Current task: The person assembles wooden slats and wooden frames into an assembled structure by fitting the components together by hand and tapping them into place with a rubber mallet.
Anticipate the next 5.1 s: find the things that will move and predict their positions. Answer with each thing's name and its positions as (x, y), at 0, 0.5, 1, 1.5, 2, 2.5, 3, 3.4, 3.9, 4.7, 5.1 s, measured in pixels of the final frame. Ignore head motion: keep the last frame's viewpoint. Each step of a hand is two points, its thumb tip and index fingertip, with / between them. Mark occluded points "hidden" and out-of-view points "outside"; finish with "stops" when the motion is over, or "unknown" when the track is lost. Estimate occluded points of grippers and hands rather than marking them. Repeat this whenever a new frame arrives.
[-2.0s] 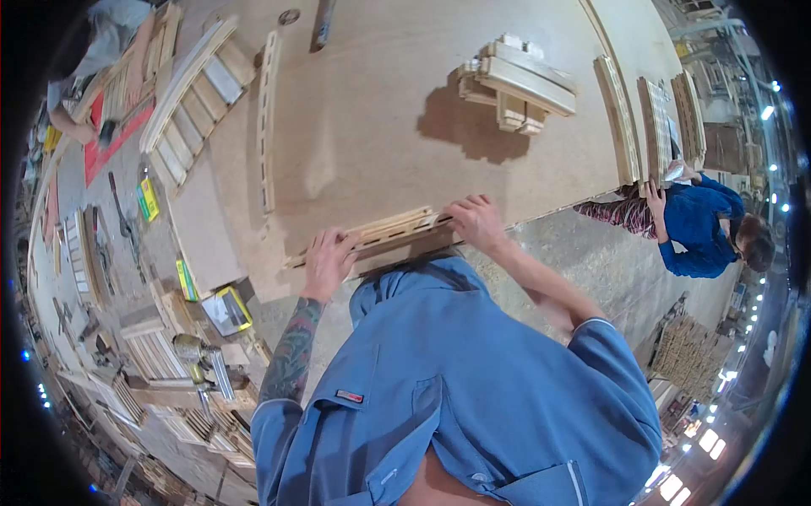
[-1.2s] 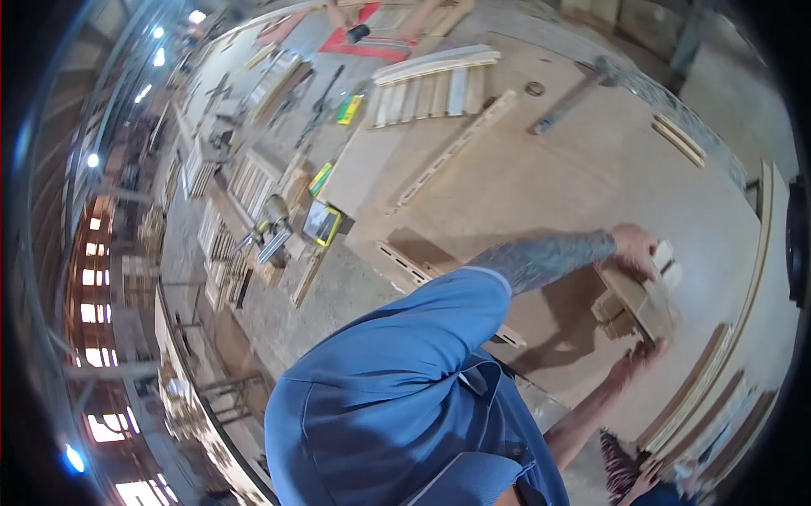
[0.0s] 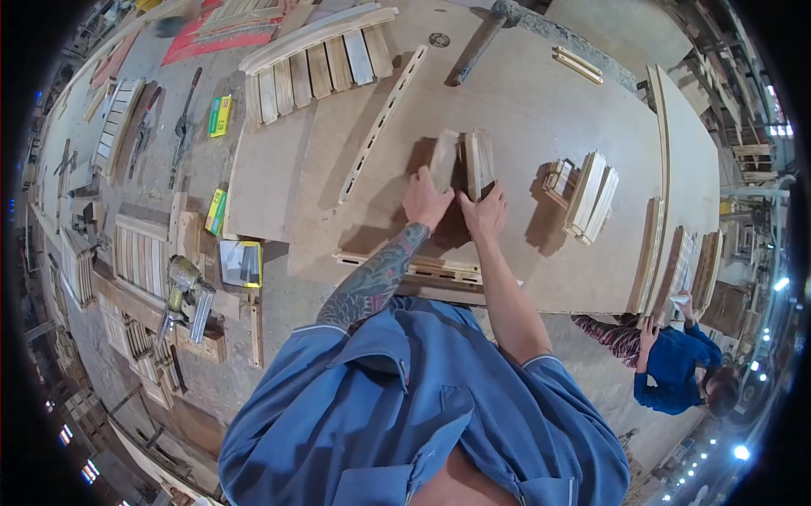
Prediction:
short wooden slat: hidden hidden (445, 183) (445, 183) (445, 183) (445, 183) (441, 173) (457, 218) (401, 224) hidden hidden
left hand: (449, 190)/(427, 174) (436, 190)/(415, 174) (418, 181)/(394, 168) (403, 172)/(381, 161) (399, 170)/(382, 157) (395, 186)/(379, 164) (466, 136)/(444, 118) (480, 219)/(474, 206) (251, 270)/(258, 244) (397, 265)/(394, 247) (392, 265)/(383, 251)
right hand: (467, 193)/(500, 181) (466, 184)/(487, 178) (490, 184)/(502, 188) (504, 193)/(516, 204) (518, 204)/(527, 198) (521, 221)/(529, 209) (539, 264)/(540, 251) (466, 265)/(475, 232) (373, 269)/(374, 255) (357, 269)/(354, 258) (391, 259)/(388, 248)

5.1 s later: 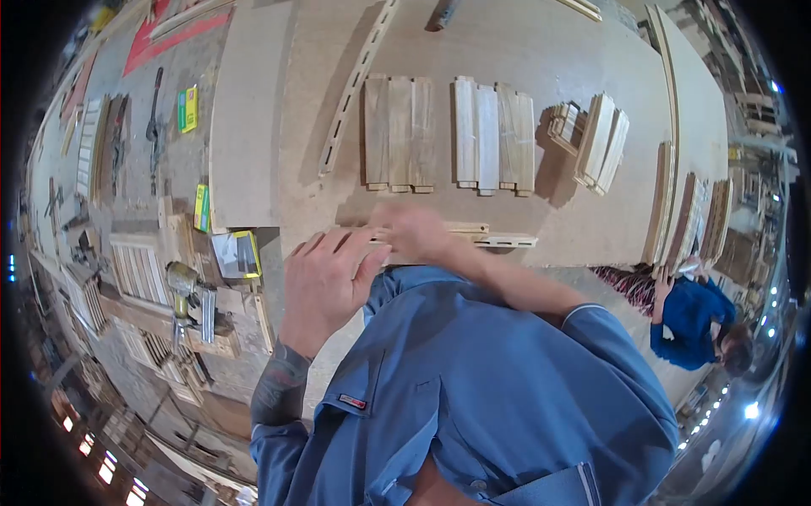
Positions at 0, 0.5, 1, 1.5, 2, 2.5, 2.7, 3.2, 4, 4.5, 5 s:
whitish wooden slat: (465, 132) (449, 127) (446, 207) hidden hidden hidden hidden hidden hidden hidden hidden
short wooden slat: (422, 134) (422, 134) (422, 134) (422, 134) (422, 134) (426, 126) (423, 135) (434, 234) hidden hidden hidden
short wooden slat: (399, 133) (399, 133) (399, 133) (399, 133) (399, 133) (399, 133) (399, 133) (399, 133) (399, 133) (427, 125) (451, 164)
left hand: (383, 253)/(372, 236) (411, 239)/(403, 210) (390, 236)/(400, 206) (399, 245)/(400, 208) (426, 251)/(403, 230) (420, 236)/(388, 219) (415, 239)/(386, 224) (410, 249)/(393, 234) (452, 265)/(424, 235) (442, 262)/(432, 239) (446, 270)/(430, 244)
right hand: (387, 232)/(382, 220) (445, 166)/(465, 142) (399, 236)/(400, 222) (381, 249)/(384, 236) (400, 264)/(393, 235) (417, 167)/(440, 149) (425, 164)/(437, 164) (418, 252)/(415, 238) (432, 246)/(414, 229) (401, 185)/(410, 139) (446, 178)/(463, 165)

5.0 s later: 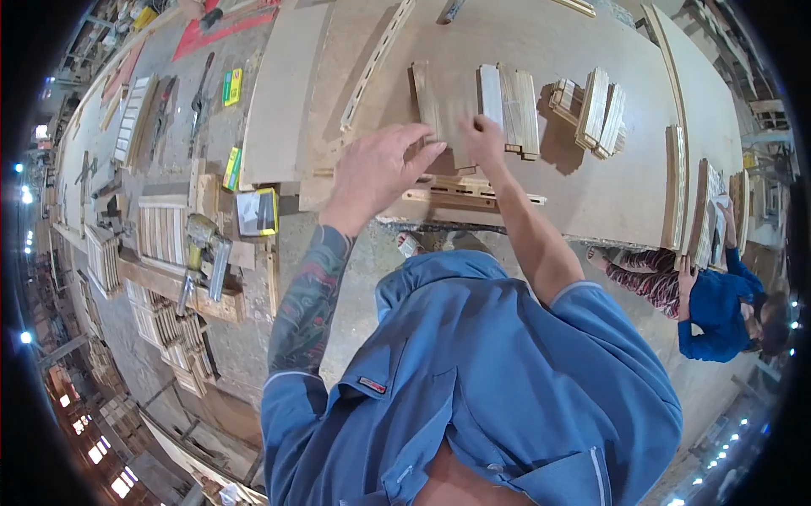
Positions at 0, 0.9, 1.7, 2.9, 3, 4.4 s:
short wooden slat: (426, 101) (426, 101) (518, 152) hidden hidden hidden
short wooden slat: (527, 114) (527, 114) (527, 114) (540, 113) (553, 112) hidden
left hand: (436, 150)/(424, 137) (495, 134)/(481, 117) (494, 130)/(479, 131) (546, 146)/(525, 131) (535, 143)/(516, 130) (542, 175)/(525, 138)
right hand: (454, 134)/(469, 126) (454, 195)/(448, 180) (482, 174)/(478, 165) (540, 131)/(538, 137) (539, 145)/(534, 148) (714, 242)/(726, 250)

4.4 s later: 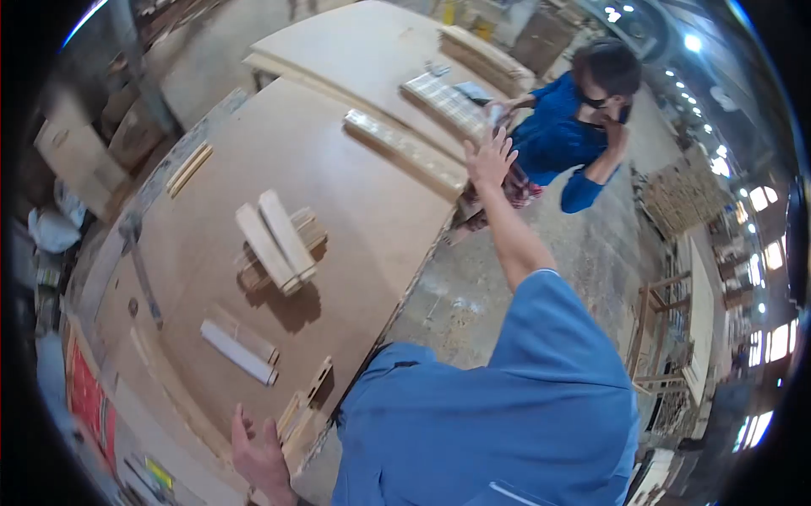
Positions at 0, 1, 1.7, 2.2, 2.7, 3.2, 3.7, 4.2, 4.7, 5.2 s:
slotted wooden rail: (297, 417) (297, 417) (297, 417) (297, 417) (297, 417) (297, 417) (304, 413) (242, 451) (211, 442) (154, 404)
slotted wooden rail: (175, 398) (175, 398) (175, 398) (175, 398) (175, 398) (175, 398) (175, 398) (175, 398) (167, 434) (131, 413)
short wooden slat: hidden hidden hidden hidden hidden hidden hidden outside outside (164, 478)
whitish wooden slat: hidden hidden hidden hidden hidden hidden hidden outside outside (166, 469)
short wooden slat: hidden hidden hidden hidden hidden hidden hidden outside (236, 502) (166, 457)
short wooden slat: hidden hidden hidden hidden hidden hidden hidden (267, 501) (239, 495) (166, 446)
short wooden slat: hidden hidden hidden hidden hidden hidden hidden outside outside (147, 449)
short wooden slat: hidden hidden hidden hidden hidden hidden hidden outside outside (138, 448)
whitish wooden slat: (237, 352) (221, 366) (284, 372) (297, 411) (292, 419) (292, 419) (292, 419) (274, 468) (240, 474) (157, 415)
short wooden slat: (245, 334) (245, 334) (245, 334) (245, 334) (229, 361) (304, 350) (329, 373) (283, 447) (245, 462) (161, 397)
left hand: (271, 423)/(241, 411) (261, 423)/(238, 420) (265, 426)/(244, 420) (250, 423)/(238, 417) (247, 423)/(238, 418) (249, 424)/(238, 421) (233, 444)/(215, 439) outside/(289, 499) (262, 503)/(267, 499) (179, 440)/(183, 436)
right hand: (471, 142)/(489, 124) (255, 380)/(239, 365) (303, 387)/(294, 382) (314, 399)/(307, 396) (254, 360)/(254, 343) (314, 378)/(308, 376) (325, 367)/(310, 368) (234, 414)/(228, 409) (188, 440)/(186, 437) (194, 437)/(176, 428)

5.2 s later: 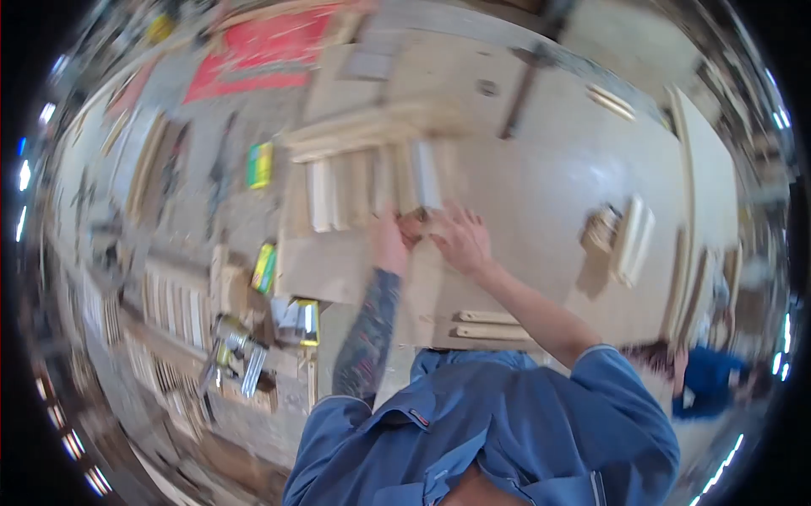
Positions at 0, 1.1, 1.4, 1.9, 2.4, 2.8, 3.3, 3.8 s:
bundle of wooden slats: (627, 238) (587, 237) (466, 240) (477, 225) (439, 224) (437, 238) (453, 215) (453, 215)
bundle of wooden slats: (641, 245) (602, 247) (534, 241) (506, 227) (536, 237) (523, 249) (528, 227) (528, 227)
left hand: (391, 206)/(401, 210) (579, 273)/(569, 252) (459, 282)/(454, 271) (485, 252)/(461, 229) (449, 239)/(428, 222) (424, 238)/(398, 231) (463, 242)/(431, 231) (594, 287)/(591, 270)
right hand: (435, 236)/(433, 210) (598, 279)/(590, 277) (547, 270)/(539, 273) (499, 254)/(515, 250) (528, 252)/(538, 255) (543, 257)/(555, 263) (617, 272)/(619, 265) (669, 328)/(677, 342)

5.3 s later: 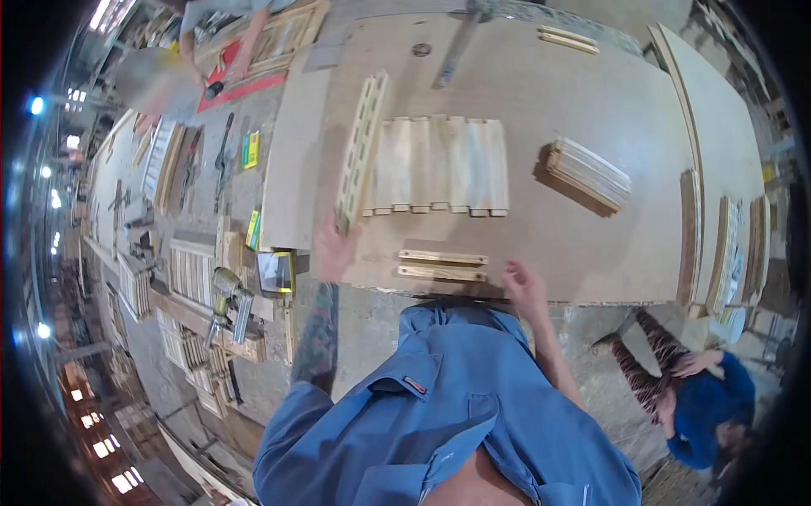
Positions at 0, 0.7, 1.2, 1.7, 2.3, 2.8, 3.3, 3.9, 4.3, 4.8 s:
bundle of wooden slats: (475, 164) (475, 164) (475, 164) (487, 165) (492, 164) (499, 167) stops
slotted wooden rail: (354, 149) (340, 132) stops
slotted wooden rail: (367, 149) (359, 178) (444, 266) stops
short wooden slat: hidden hidden (399, 168) (399, 168) (399, 168) (405, 189) (398, 193) (341, 228) stops
short wooden slat: hidden hidden (458, 162) (458, 162) (458, 162) (458, 162) (466, 188) (480, 179) (404, 202) (401, 207)
left hand: (360, 224)/(341, 213) (311, 225)/(308, 209) (407, 273)/(413, 256) (386, 167)/(375, 165) (391, 177)/(378, 163) (416, 237)/(397, 215) (406, 232)/(392, 219) (306, 249)/(297, 240) (295, 255)/(288, 245) (349, 233)/(351, 208)
right hand: (505, 278)/(509, 264) (451, 263)/(466, 231) (488, 278)/(486, 264) (519, 186)/(523, 184) (521, 200)/(523, 187) (501, 228)/(508, 213) (450, 235)/(464, 225) (437, 230)/(438, 225) (363, 259)/(370, 247) (358, 270)/(351, 252)

